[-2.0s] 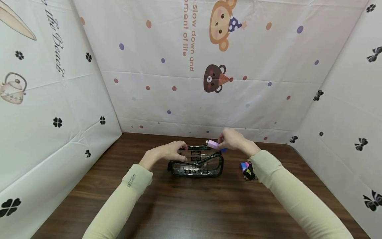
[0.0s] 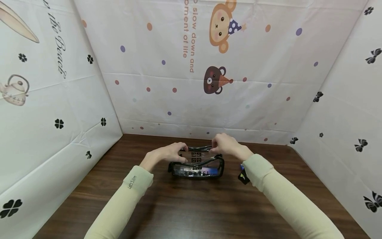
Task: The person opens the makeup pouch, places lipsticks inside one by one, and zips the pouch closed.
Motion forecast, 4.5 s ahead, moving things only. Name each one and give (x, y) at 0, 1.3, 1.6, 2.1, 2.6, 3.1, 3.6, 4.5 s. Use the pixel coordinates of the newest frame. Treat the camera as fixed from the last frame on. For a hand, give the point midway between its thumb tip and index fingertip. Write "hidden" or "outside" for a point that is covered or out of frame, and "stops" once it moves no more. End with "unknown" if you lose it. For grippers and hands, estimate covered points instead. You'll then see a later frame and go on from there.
clear lipstick tube with blue cap: (242, 167) (240, 171) (240, 171) (238, 169) (237, 164) (236, 157) (233, 152) (228, 145)
right hand: (214, 153) (247, 175) (243, 174) (242, 170) (241, 166) (239, 161) (237, 156) (231, 148)

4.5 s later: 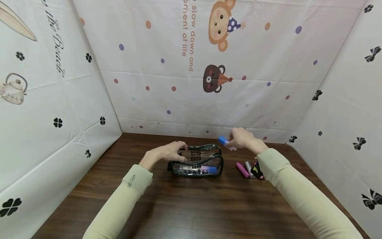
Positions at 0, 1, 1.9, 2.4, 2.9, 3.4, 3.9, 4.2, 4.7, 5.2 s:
clear lipstick tube with blue cap: (227, 144) (213, 143) (197, 152) (193, 157) (191, 160) (187, 169) stops
right hand: (230, 147) (216, 146) (199, 156) (194, 161) (191, 163) (190, 159) (224, 147) (239, 160) (245, 172) (242, 171)

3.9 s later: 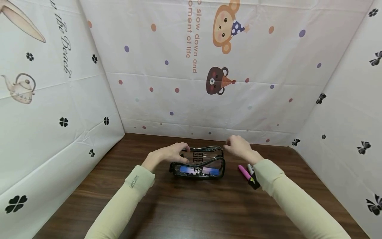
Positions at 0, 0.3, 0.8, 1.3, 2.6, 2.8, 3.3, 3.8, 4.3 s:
rounded pink lipstick tube: (245, 172) (245, 172) (244, 173) (241, 172) (234, 151) (232, 149) (221, 146) (210, 147) (208, 153)
right hand: (227, 149) (241, 162) (247, 174) (244, 173) (238, 156) (235, 154) (225, 150) (214, 152) (212, 156)

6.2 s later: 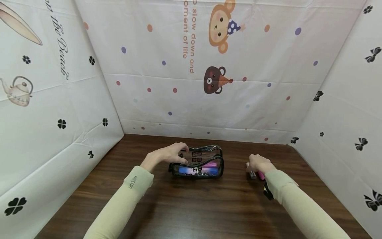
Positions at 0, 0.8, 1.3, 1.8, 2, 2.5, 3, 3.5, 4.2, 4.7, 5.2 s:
silver lipstick tube: (251, 172) (244, 167) (241, 156) (238, 151) (237, 149) (230, 145) (222, 144) (213, 146) (208, 151) (209, 153) (209, 157)
right hand: (252, 170) (249, 169) (245, 161) (242, 155) (241, 153) (234, 150) (225, 148) (216, 149) (211, 155) stops

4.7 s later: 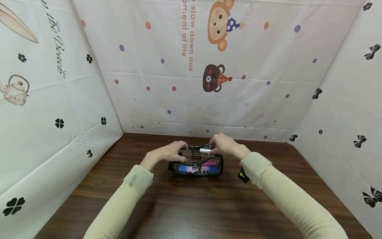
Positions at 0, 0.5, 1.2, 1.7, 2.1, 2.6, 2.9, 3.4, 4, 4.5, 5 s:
silver lipstick tube: (208, 151) (208, 156) (207, 168) stops
hot pink lipstick tube: (259, 170) (259, 170) (259, 170) (259, 170) (260, 171) (256, 170) (253, 167) (249, 160) (239, 152) (232, 147) (223, 142)
right hand: (211, 155) (211, 155) (237, 150) (257, 163) (261, 168) (259, 172) (257, 170) (251, 160) (243, 155) (234, 150) (225, 146)

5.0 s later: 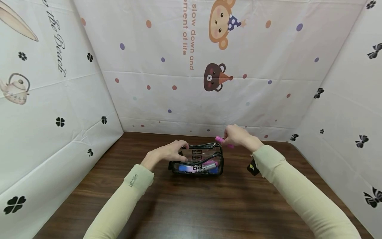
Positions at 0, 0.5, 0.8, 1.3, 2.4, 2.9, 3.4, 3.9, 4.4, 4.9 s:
hot pink lipstick tube: (224, 142) (211, 144) (207, 147) (206, 152) (211, 162) stops
rose gold lipstick tube: (266, 172) (266, 172) (266, 172) (266, 172) (266, 172) (265, 171) (262, 169) (258, 166) (249, 156) (244, 151)
right hand: (226, 145) (214, 147) (209, 150) (208, 155) (249, 154) (266, 164) (265, 168) (262, 168) (254, 160) (248, 155)

